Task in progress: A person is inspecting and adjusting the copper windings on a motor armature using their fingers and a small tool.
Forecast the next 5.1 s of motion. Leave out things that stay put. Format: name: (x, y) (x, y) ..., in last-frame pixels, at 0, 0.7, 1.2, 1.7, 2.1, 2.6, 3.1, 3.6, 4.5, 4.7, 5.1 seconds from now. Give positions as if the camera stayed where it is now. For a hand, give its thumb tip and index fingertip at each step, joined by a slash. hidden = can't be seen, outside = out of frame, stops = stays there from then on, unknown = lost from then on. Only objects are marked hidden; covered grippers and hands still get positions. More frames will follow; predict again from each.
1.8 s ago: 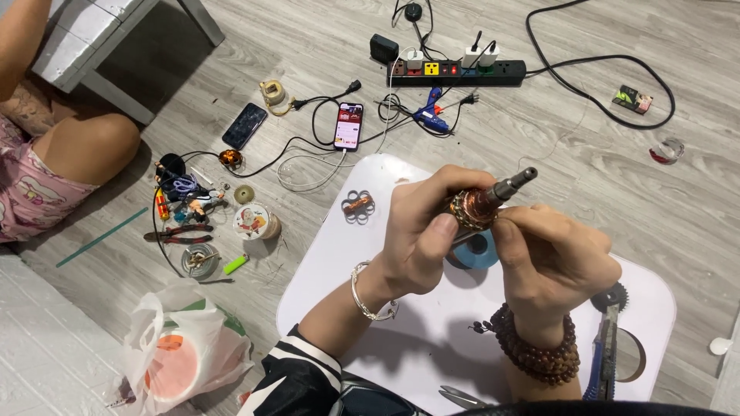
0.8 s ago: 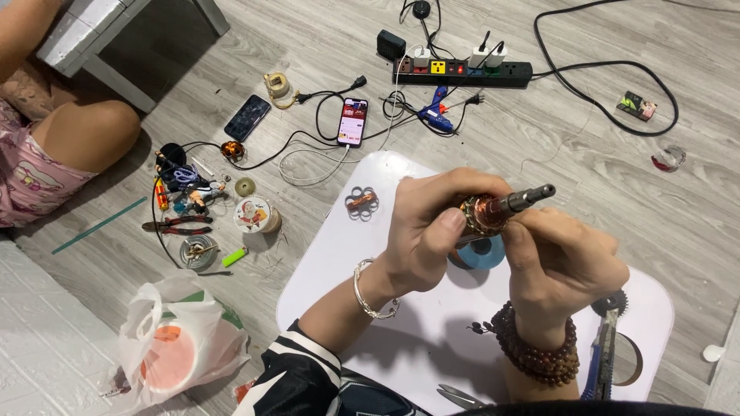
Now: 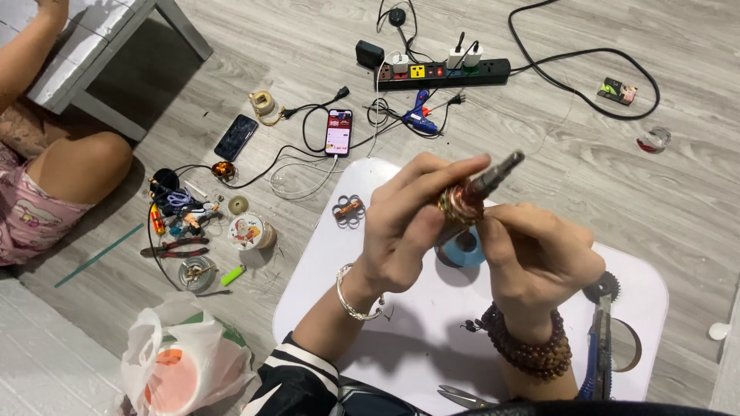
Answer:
motor armature with copper windings: (465, 203) (453, 201) (452, 203) (453, 201) (454, 199) (451, 197) (468, 183) (451, 188) (448, 194) (449, 195) (459, 187)
left hand: (441, 209)/(479, 163) (447, 226)/(470, 176) (437, 221)/(471, 180) (448, 232)/(470, 179) (448, 224)/(471, 175) (445, 225)/(469, 176) (457, 197)/(482, 144) (444, 215)/(465, 165) (448, 224)/(467, 171) (444, 224)/(469, 173) (453, 205)/(466, 164)
right hand: (486, 225)/(492, 215) (483, 220)/(489, 212) (478, 225)/(486, 216) (479, 225)/(487, 214) (478, 221)/(485, 214) (472, 217)/(480, 209) (482, 207)/(489, 203) (468, 210)/(476, 209) (469, 216)/(476, 209) (469, 218)/(476, 208) (475, 211)/(484, 205)

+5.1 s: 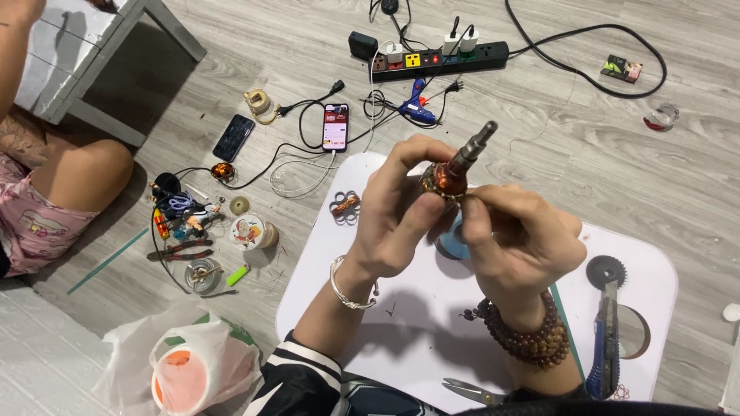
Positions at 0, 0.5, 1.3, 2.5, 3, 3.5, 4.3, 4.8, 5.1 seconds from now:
left hand: (441, 200)/(453, 156) (430, 208)/(453, 157) (435, 215)/(452, 163) (434, 226)/(454, 165) (415, 198)/(459, 174) (409, 198)/(447, 160) (435, 184)/(461, 143) (440, 210)/(462, 155) (437, 199)/(467, 141)
right hand: (468, 204)/(476, 198) (456, 205)/(463, 205) (457, 209)/(466, 206) (457, 214)/(465, 208) (455, 215)/(465, 210) (456, 213)/(467, 208) (472, 201)/(481, 197) (465, 207)/(475, 204) (469, 206)/(475, 200)

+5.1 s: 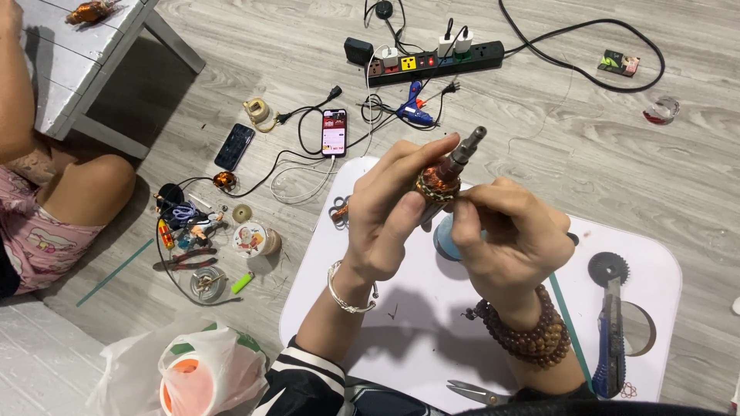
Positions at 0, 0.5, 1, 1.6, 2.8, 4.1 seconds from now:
motor armature with copper windings: (438, 183) (432, 185) (425, 189) (426, 189) (438, 180) (439, 181)
left hand: (424, 200)/(452, 142) (425, 218)/(446, 157) (421, 217)/(444, 167) (424, 220)/(443, 161) (430, 194)/(455, 139) (418, 182)/(455, 145)

